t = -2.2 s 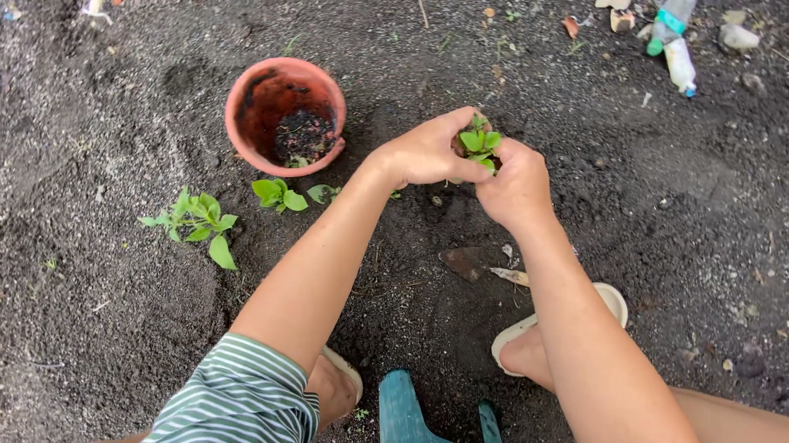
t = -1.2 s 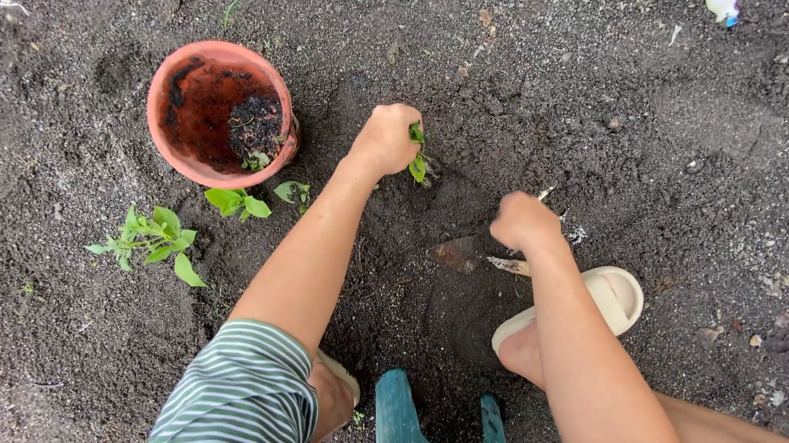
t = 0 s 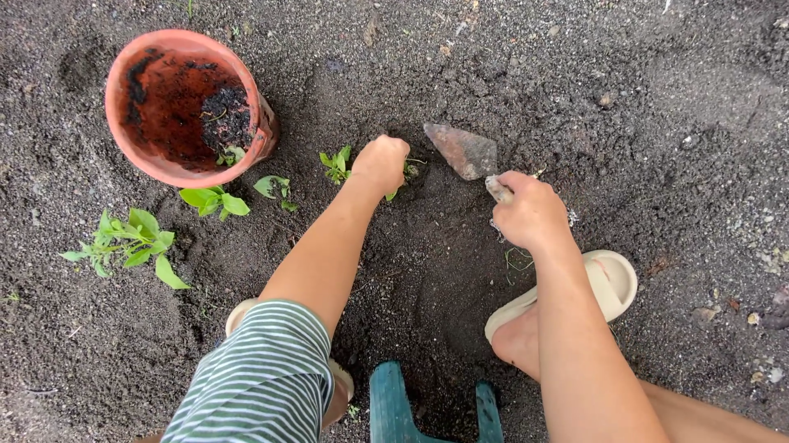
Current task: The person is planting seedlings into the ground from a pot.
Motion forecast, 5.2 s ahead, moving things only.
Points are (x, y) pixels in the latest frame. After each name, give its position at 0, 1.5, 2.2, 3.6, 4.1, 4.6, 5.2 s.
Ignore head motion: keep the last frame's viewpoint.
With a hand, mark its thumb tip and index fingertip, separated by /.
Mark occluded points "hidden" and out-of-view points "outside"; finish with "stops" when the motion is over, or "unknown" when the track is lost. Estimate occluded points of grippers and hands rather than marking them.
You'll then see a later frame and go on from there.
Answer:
small green seedling: (394, 182) (382, 138) (404, 157) (415, 174) stops
metal trowel with wooden handle: (476, 164) (440, 200) (549, 112) (505, 164) (502, 139) (469, 189) (494, 105)
small round beige pebble: (413, 171) (397, 184) (372, 253) stops
left hand: (392, 175)/(398, 163) (366, 141)/(374, 131) (392, 152)/(401, 143) (397, 174)/(412, 156) stops
right hand: (503, 208)/(498, 181) (477, 221)/(466, 207) (535, 173)/(547, 142) (495, 218)/(510, 185) (501, 198)/(508, 162) (495, 203)/(494, 212) (517, 148)/(508, 125)

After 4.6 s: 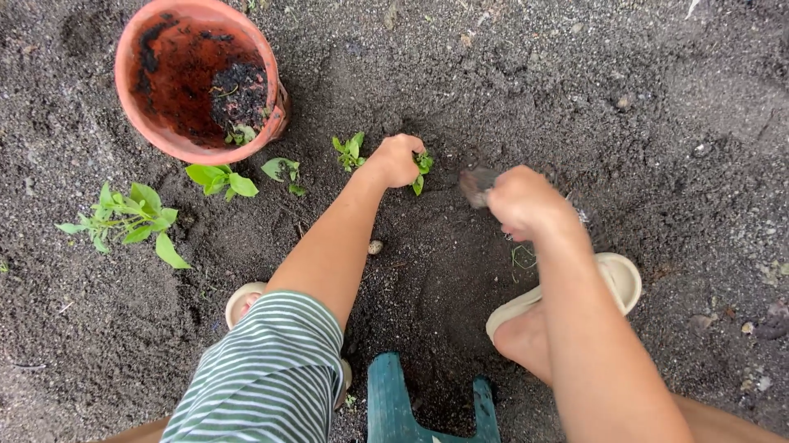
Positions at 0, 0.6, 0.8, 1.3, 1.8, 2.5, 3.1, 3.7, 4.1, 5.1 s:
small green seedling: (423, 170) (422, 171) (422, 171) (418, 168) (414, 154) (419, 156) (407, 152) (393, 151) (400, 157) (400, 157)
metal trowel with wooden handle: (483, 188) (516, 104) (529, 121) (527, 164) (486, 150) (431, 201) (467, 68) (430, 118) (462, 85) (385, 148)
left hand: (405, 170)/(424, 151) (403, 170)/(422, 153) (402, 169)/(422, 152) (402, 165)/(416, 148) (407, 156)/(412, 139) (429, 129)/(421, 131) (431, 178)/(407, 145) (442, 184)/(416, 142) (389, 149)/(391, 139) (329, 133)/(333, 122)
right hand: (506, 203)/(504, 213) (533, 149)/(524, 125) (522, 166)/(522, 143) (484, 214)/(500, 184) (473, 216)/(485, 184) (450, 249)/(445, 221) (495, 119)/(487, 91) (498, 137)/(463, 121) (493, 117)/(489, 99) (386, 159)/(377, 171)

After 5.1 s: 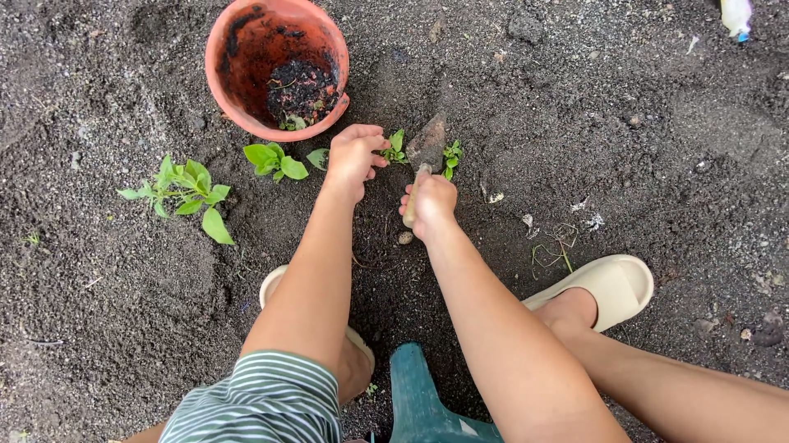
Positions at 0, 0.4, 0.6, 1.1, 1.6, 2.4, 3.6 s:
metal trowel with wooden handle: (424, 158) (429, 189) (449, 215) (476, 183) (482, 171) (502, 195) (404, 75)
left hand: (379, 140)/(381, 130) (385, 139)/(387, 131) (388, 141)/(390, 133) (399, 147)/(401, 140) (394, 150)/(396, 143) (373, 138)/(369, 131) (387, 142)/(380, 132)
right hand: (424, 168)/(414, 179) (431, 214)/(424, 222) (461, 235)/(457, 240) (484, 209)/(478, 219) (500, 190)/(499, 189) (518, 208)/(516, 221) (397, 129)/(406, 125)

